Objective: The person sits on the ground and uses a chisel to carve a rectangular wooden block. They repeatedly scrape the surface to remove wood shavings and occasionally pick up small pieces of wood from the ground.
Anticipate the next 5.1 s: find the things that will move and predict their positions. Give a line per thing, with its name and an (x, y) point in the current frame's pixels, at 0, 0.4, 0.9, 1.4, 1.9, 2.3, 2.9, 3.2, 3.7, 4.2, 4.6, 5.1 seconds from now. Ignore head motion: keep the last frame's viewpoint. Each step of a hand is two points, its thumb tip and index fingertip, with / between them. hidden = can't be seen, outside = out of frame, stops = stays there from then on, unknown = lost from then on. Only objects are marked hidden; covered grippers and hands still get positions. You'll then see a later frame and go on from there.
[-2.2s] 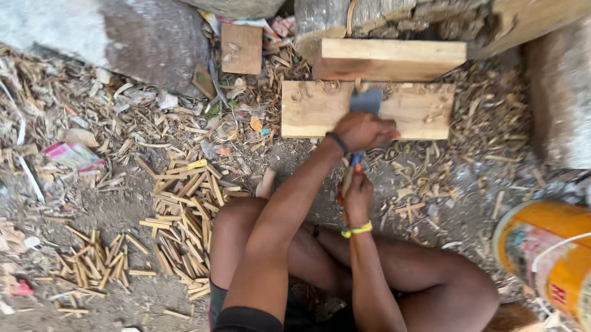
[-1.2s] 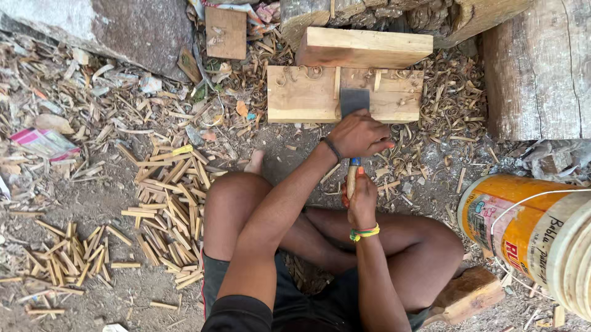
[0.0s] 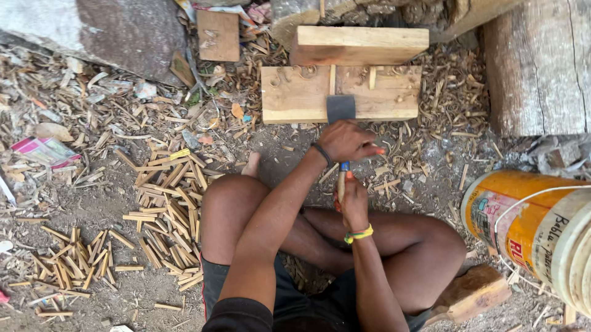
wide-blade chisel with wooden handle: (344, 155) (344, 150) (348, 134) (344, 129) (369, 151) (359, 160) (355, 161) (356, 163) (338, 167) (337, 166) stops
small thin wooden stick: (332, 79) (332, 79) (329, 84) (325, 88) (321, 93) (327, 91) (323, 93) (318, 93) (320, 88) stops
left hand: (380, 155)/(366, 149) (380, 142)/(367, 142) (387, 125)/(374, 124) (365, 134)/(361, 123) (323, 114)/(313, 95) (329, 115)/(323, 92) (321, 112)/(311, 97) (323, 113)/(310, 85) (372, 168)/(364, 156) (371, 164)/(356, 158) (369, 160)/(357, 153) (369, 155)/(357, 151)
right hand: (350, 175)/(339, 188) (349, 174)/(338, 182) (351, 150)/(338, 167) (349, 140)/(337, 151) (357, 170)/(353, 169) (348, 187)/(347, 191) (351, 183)/(344, 188) (353, 184)/(346, 189) (350, 188)/(335, 197) (349, 190)/(334, 194) (348, 189)/(333, 197) (341, 184)/(327, 195)

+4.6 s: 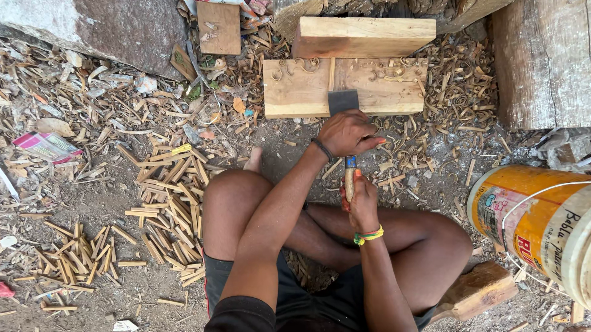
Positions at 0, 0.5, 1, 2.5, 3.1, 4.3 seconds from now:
wide-blade chisel with wooden handle: (349, 150) (347, 147) (349, 124) (348, 150) (348, 147) (348, 145)
left hand: (382, 143)/(370, 137) (383, 138)/(370, 135) (385, 111)/(371, 111) (379, 145)/(368, 144) (382, 145)/(367, 141) (382, 137)/(366, 137)
right hand: (360, 174)/(345, 181) (353, 169)/(339, 180) (356, 144)/(340, 157) (361, 170)/(347, 180) (360, 167)/(345, 180) (355, 168)/(343, 179)

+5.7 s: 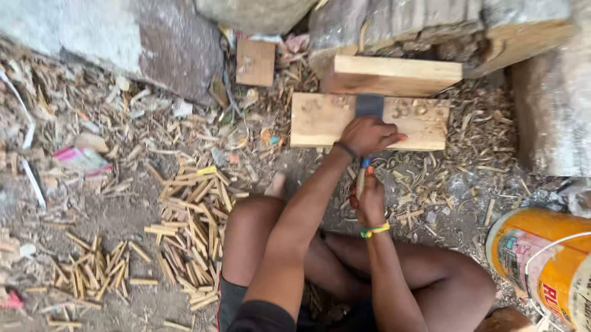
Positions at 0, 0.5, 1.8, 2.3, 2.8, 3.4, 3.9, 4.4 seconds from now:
wide-blade chisel with wooden handle: (367, 151) (399, 186) (379, 188) (370, 186) (370, 185) (364, 186) (370, 185) (368, 183)
left hand: (400, 136)/(391, 134) (360, 137)/(356, 118) (398, 172)/(401, 139) (404, 183)/(384, 176) (405, 181)/(384, 176) (400, 176)/(385, 172) (406, 168)/(390, 167) (404, 170)/(395, 168)
right hand: (373, 165)/(356, 180) (403, 211)/(383, 216) (384, 207)/(370, 215) (378, 208)/(365, 217) (378, 208)/(365, 215) (371, 209)/(357, 217) (378, 208)/(366, 217) (372, 204)/(359, 212)

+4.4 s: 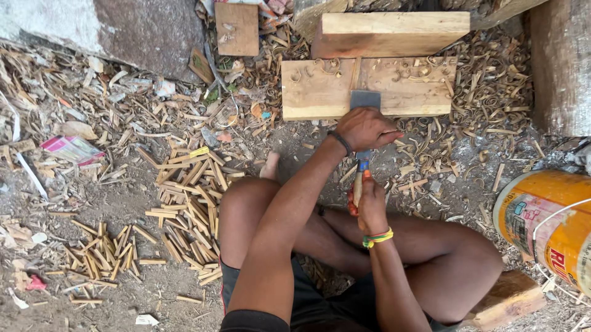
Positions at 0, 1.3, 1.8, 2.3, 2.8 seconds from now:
wide-blade chisel with wooden handle: (363, 153) (366, 125) (406, 122) (411, 167) (401, 159)
left hand: (400, 137)/(391, 135) (402, 121)/(391, 126) (373, 116)/(368, 97) (355, 101)/(354, 87) (355, 97)/(354, 74)
right hand: (368, 176)/(354, 185) (373, 158)/(358, 173) (416, 146)/(389, 153) (417, 191)/(395, 197) (406, 181)/(387, 189)

